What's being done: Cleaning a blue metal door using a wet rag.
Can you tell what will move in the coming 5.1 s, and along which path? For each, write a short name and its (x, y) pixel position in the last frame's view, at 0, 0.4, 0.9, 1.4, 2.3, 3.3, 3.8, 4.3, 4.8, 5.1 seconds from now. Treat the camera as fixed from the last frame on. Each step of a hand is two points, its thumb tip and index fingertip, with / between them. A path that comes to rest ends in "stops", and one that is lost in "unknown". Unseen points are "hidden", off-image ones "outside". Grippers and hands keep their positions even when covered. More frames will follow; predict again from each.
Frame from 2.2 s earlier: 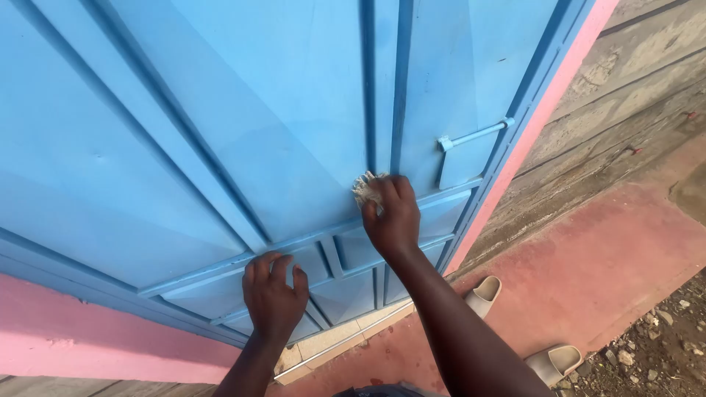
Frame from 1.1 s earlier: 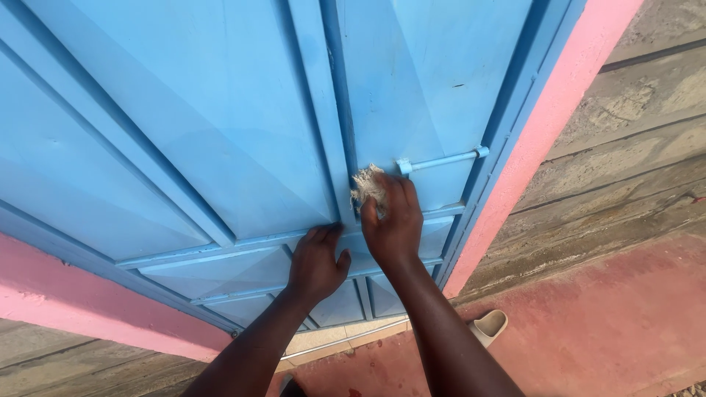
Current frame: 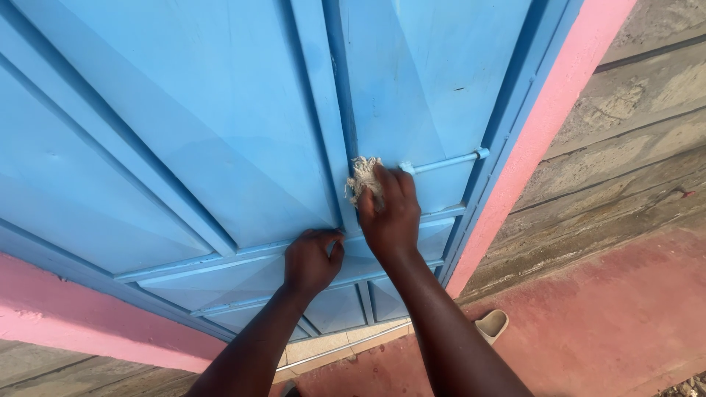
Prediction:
frayed off-white rag: (364, 180) (353, 173) (382, 170) (381, 187) (423, 192) (382, 208) (400, 223) (450, 217) (351, 240) (344, 245)
left hand: (338, 245)/(341, 237) (340, 246)/(342, 236) (338, 245)/(340, 237) (337, 246)/(339, 236) (338, 245)/(339, 236) (338, 245)/(340, 236) (339, 245)/(339, 237) (337, 246)/(339, 238) (331, 245)/(333, 237) (327, 257)/(326, 241)
right hand: (368, 190)/(379, 166) (357, 185)/(366, 159) (385, 180)/(397, 157) (385, 194)/(396, 176) (429, 190)/(439, 186) (386, 215)/(395, 201) (407, 229)/(413, 217) (451, 220)/(461, 214) (353, 247)/(362, 238) (349, 249)/(354, 245)

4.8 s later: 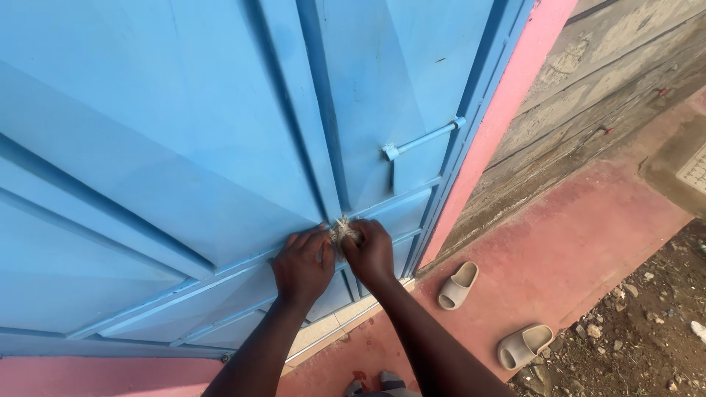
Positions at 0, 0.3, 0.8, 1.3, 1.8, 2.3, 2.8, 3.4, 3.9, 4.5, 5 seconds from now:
frayed off-white rag: (342, 232) (339, 239) (353, 258) (366, 243) (414, 221) (407, 222) (410, 224) (413, 227) (423, 230) (499, 238) (568, 223)
clear plastic bottle with dark cap: hidden hidden hidden hidden hidden hidden hidden hidden (482, 62) (563, 158) (617, 165)
blue metal door: (248, 176) (248, 176) (248, 176) (248, 176) (249, 168) (272, 182) (260, 189) (281, 182) (281, 182) (342, 158) (416, 156)
left hand: (326, 242)/(327, 233) (326, 255)/(321, 240) (350, 256)/(357, 251) (362, 236)/(364, 230) (412, 214)/(408, 214) (401, 218)/(396, 215) (403, 219)/(399, 215) (406, 220)/(402, 219) (417, 224)/(413, 222) (494, 227)/(491, 226) (563, 202)/(566, 207)
right hand: (347, 238)/(352, 227) (345, 242)/(348, 236) (360, 250)/(358, 254) (442, 191)/(458, 179) (436, 169)/(434, 149) (454, 151)/(446, 158) (396, 145)/(390, 150) (372, 133)/(367, 142) (479, 35)/(463, 34) (608, 108)/(587, 122) (619, 145)/(607, 147)

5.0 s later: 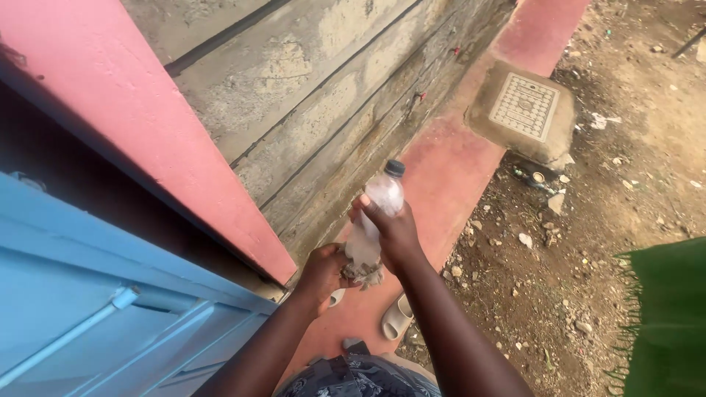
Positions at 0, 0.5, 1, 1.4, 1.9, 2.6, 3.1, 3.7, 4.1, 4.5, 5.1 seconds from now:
frayed off-white rag: (362, 272) (360, 243) (403, 278) (433, 299) (459, 319) (467, 319) (469, 320) (472, 314) (470, 313) (468, 313) (477, 311)
clear plastic bottle with dark cap: (375, 217) (418, 261) (408, 377) outside (397, 378) (422, 365) (416, 360) (421, 363) (408, 361) (404, 384) (402, 387)
left hand: (352, 253)/(360, 253) (352, 230)/(360, 232) (402, 260)/(406, 262) (434, 285)/(437, 283) (454, 310)/(462, 308) (460, 314)/(468, 306) (468, 310)/(469, 305) (468, 305)/(468, 299) (465, 304)/(468, 298) (463, 305)/(467, 296) (469, 300)/(477, 296)
right hand: (368, 199)/(367, 195) (407, 233)/(417, 238) (404, 340)/(418, 349) (383, 376)/(400, 381) (399, 352)/(410, 358) (428, 340)/(427, 343) (425, 339)/(425, 341) (428, 338)/(429, 339) (417, 335)/(418, 336) (416, 358)/(415, 354) (414, 362)/(419, 355)

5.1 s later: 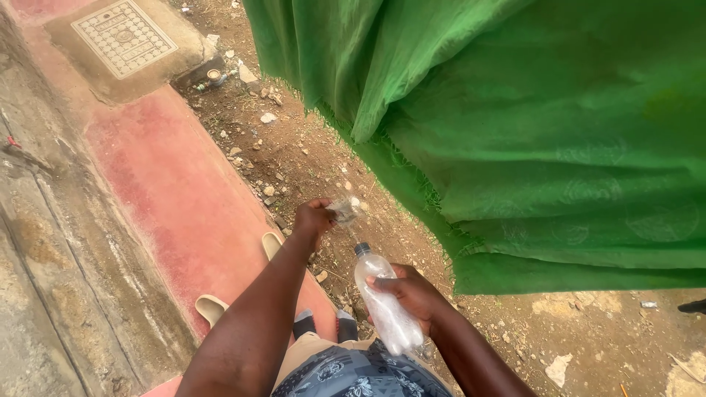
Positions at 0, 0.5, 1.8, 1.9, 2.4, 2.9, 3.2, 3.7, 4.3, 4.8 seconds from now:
frayed off-white rag: (345, 210) (347, 209) (342, 218) (339, 228) (263, 284) (148, 390) outside outside outside outside
clear plastic bottle with dark cap: (386, 301) (400, 289) (380, 304) (378, 305) (335, 316) (260, 350) (208, 374) outside outside outside
left hand: (334, 212)/(334, 204) (336, 209)/(332, 200) (331, 218)/(326, 215) (328, 228)/(324, 223) (253, 287)/(252, 277) outside/(125, 393) outside outside outside outside
right hand: (370, 282)/(365, 275) (374, 278)/(370, 274) (361, 292)/(360, 284) (360, 293)/(358, 284) (321, 327)/(319, 303) (254, 377)/(247, 345) outside/(194, 368) outside outside outside

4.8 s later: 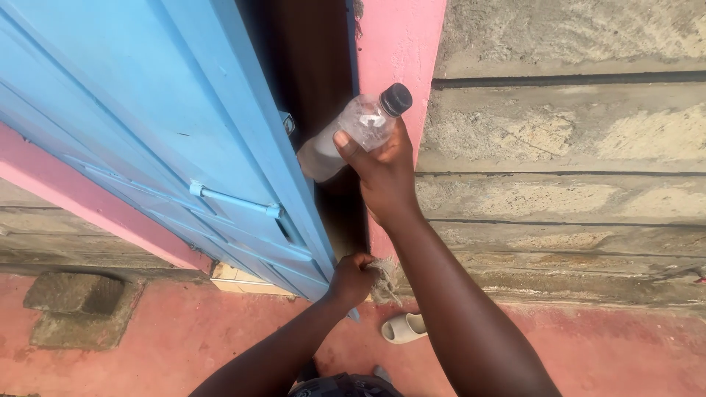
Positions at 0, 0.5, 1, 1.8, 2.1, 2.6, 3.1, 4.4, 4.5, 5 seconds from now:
frayed off-white rag: (383, 280) (379, 283) (378, 275) (384, 258) (380, 257) (383, 258) (405, 237) (355, 237) (356, 229) (354, 235)
clear plastic bottle with dark cap: (351, 135) (306, 156) hidden hidden hidden hidden hidden hidden hidden hidden
blue metal door: (182, 149) (184, 147) (184, 147) (184, 147) (184, 147) (184, 147) (207, 150) (213, 165) stops
left hand: (378, 271)/(376, 265) (374, 273)/(373, 267) (375, 266)/(370, 257) (376, 248)/(379, 245) (373, 244)/(379, 244) (376, 240)/(386, 240) (387, 234)/(390, 229) (326, 159)/(252, 139) (326, 163)/(255, 141) (322, 166)/(258, 143)
right hand: (340, 138)/(358, 107) (296, 167)/(294, 139) (377, 222)/(374, 208) (395, 253)/(389, 248) (388, 255)/(390, 242) (387, 251)/(388, 241) (409, 232)/(409, 221) (349, 236)/(353, 226) (346, 225)/(350, 214) (349, 234)/(354, 224)

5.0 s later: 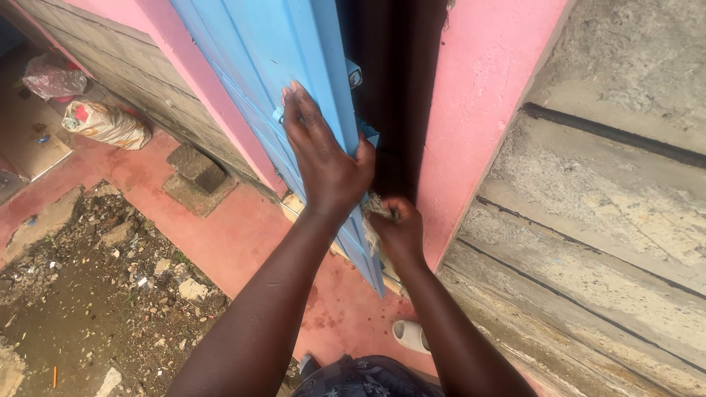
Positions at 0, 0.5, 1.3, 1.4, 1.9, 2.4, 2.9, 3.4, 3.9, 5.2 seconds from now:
frayed off-white rag: (373, 217) (363, 219) (360, 224) (360, 215) (362, 225) (360, 220) (366, 208) (358, 171) (353, 170) (359, 106)
blue metal door: (287, 101) (286, 110) (281, 115) (281, 116) (282, 115) (284, 116) (287, 109) (285, 108) (283, 106) (280, 105)
left hand: (354, 136)/(292, 88) (342, 147)/(282, 104) (343, 162)/(310, 142) (344, 162)/(310, 143) (343, 161)/(315, 143) (344, 162)/(317, 148) (350, 173)/(310, 152) (347, 207)/(317, 153) (347, 205)/(320, 173) (345, 200)/(323, 172)
right hand: (369, 214)/(378, 208) (357, 221)/(367, 212) (358, 224)/(357, 209) (357, 215)/(355, 199) (357, 229)/(354, 213) (353, 224)/(352, 206) (354, 209)/(358, 195) (348, 167)/(350, 149) (347, 167)/(349, 147) (350, 94)/(348, 84)

